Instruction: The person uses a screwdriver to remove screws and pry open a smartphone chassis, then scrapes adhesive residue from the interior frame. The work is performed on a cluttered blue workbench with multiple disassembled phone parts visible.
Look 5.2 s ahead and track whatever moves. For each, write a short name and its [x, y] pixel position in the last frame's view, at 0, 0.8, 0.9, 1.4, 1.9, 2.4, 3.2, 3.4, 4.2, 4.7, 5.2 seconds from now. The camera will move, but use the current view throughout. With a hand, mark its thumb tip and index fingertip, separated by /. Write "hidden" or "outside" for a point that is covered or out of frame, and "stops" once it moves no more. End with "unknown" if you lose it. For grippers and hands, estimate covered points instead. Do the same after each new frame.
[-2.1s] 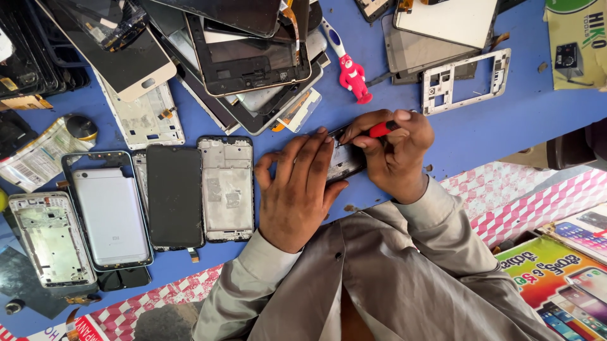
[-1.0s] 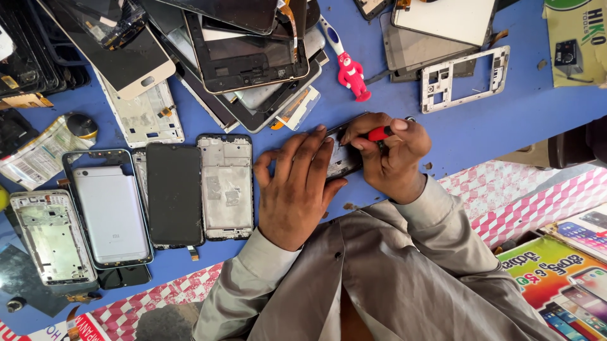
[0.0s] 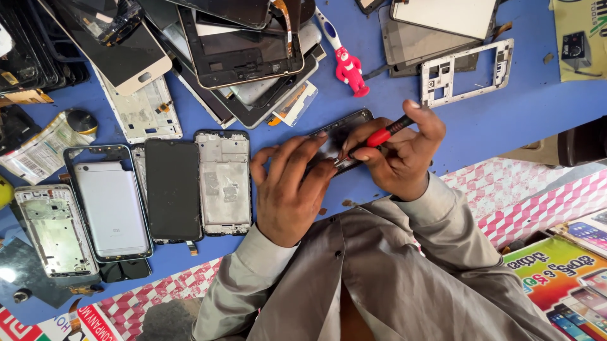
red and black screwdriver: [377, 138] [416, 117] [416, 117] [411, 119] [404, 119] [409, 115] [376, 136] [359, 153] [364, 139] [360, 143] [361, 135]
black phone chassis with round camera hole: [330, 148] [331, 152] [331, 152] [331, 152] [331, 152] [333, 152] [342, 141] stops
left hand: [328, 170]/[326, 166] [257, 201]/[247, 197] [177, 222]/[167, 228] [131, 258]/[106, 269] [310, 202]/[286, 162] [310, 194]/[286, 160] [320, 187]/[298, 150] [319, 183]/[296, 145] [320, 184]/[287, 139] stops
right hand: [358, 155]/[408, 104] [402, 119]/[465, 86] [402, 119]/[465, 86] [396, 123]/[458, 87] [387, 122]/[450, 82] [396, 120]/[458, 82] [352, 148]/[413, 101] [337, 171]/[378, 116] [353, 145]/[388, 127] [348, 151]/[383, 136] [351, 141]/[380, 120]

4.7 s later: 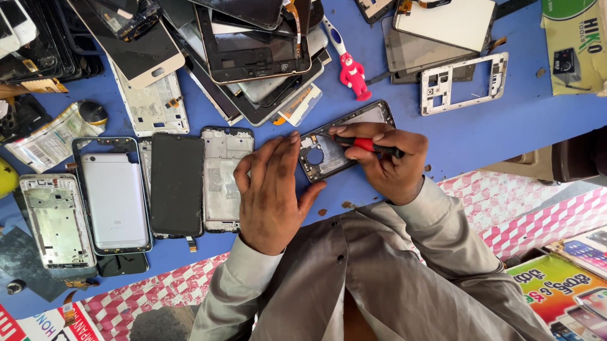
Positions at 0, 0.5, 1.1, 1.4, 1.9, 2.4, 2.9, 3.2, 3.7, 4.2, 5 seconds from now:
red and black screwdriver: [361, 143] [363, 135] [363, 136] [363, 139] [361, 137] [308, 133] [343, 139] [345, 161] [347, 174] [361, 163] [360, 179]
right hand: [350, 151]/[384, 136] [353, 141]/[381, 121] [355, 141]/[382, 122] [355, 146]/[382, 122] [353, 140]/[377, 118] [314, 134]/[308, 115] [330, 135]/[355, 126] [329, 156]/[355, 166] [327, 167]/[346, 179] [343, 157]/[367, 169] [354, 172]/[366, 167]

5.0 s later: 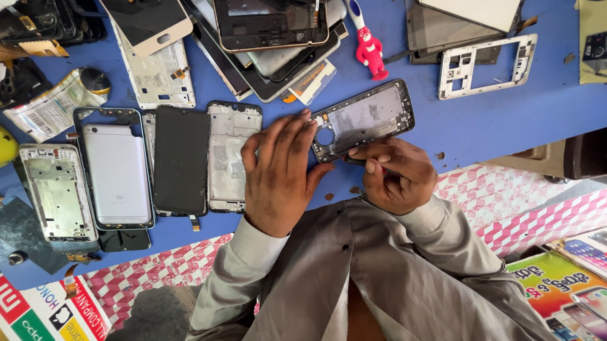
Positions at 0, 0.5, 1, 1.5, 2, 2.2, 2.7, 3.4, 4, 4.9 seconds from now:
red and black screwdriver: [376, 165] [374, 164] [371, 167] [340, 164] [310, 126] [312, 121] [320, 109] [318, 104] [319, 103] [331, 97]
left hand: [333, 163]/[310, 121] [333, 164]/[312, 124] [333, 165]/[312, 124] [327, 164]/[312, 124] [326, 159]/[299, 120] [325, 159]/[287, 113] [329, 161]/[289, 105] [329, 161]/[296, 108] [330, 161]/[298, 111] [329, 162]/[301, 109]
right hand: [369, 157]/[384, 152] [368, 158]/[383, 151] [363, 163]/[378, 159] [324, 167]/[337, 150] [295, 136]/[291, 98] [302, 135]/[293, 94] [309, 118]/[308, 74] [308, 113]/[305, 69] [308, 112]/[309, 68] [317, 103]/[329, 63]

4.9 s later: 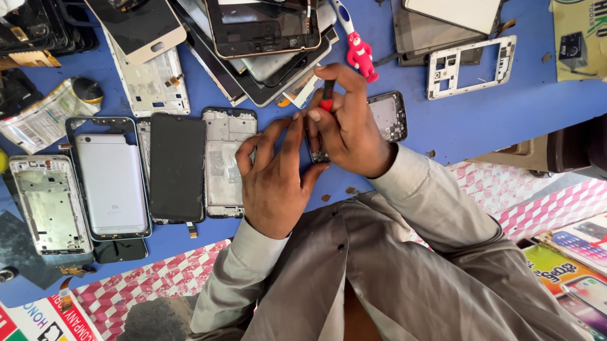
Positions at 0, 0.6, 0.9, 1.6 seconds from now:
red and black screwdriver: [326, 104] [336, 115] [348, 112] [340, 115]
right hand: [313, 111]/[323, 72] [321, 122]/[341, 85] [333, 117]/[358, 82] [326, 119]/[345, 85]

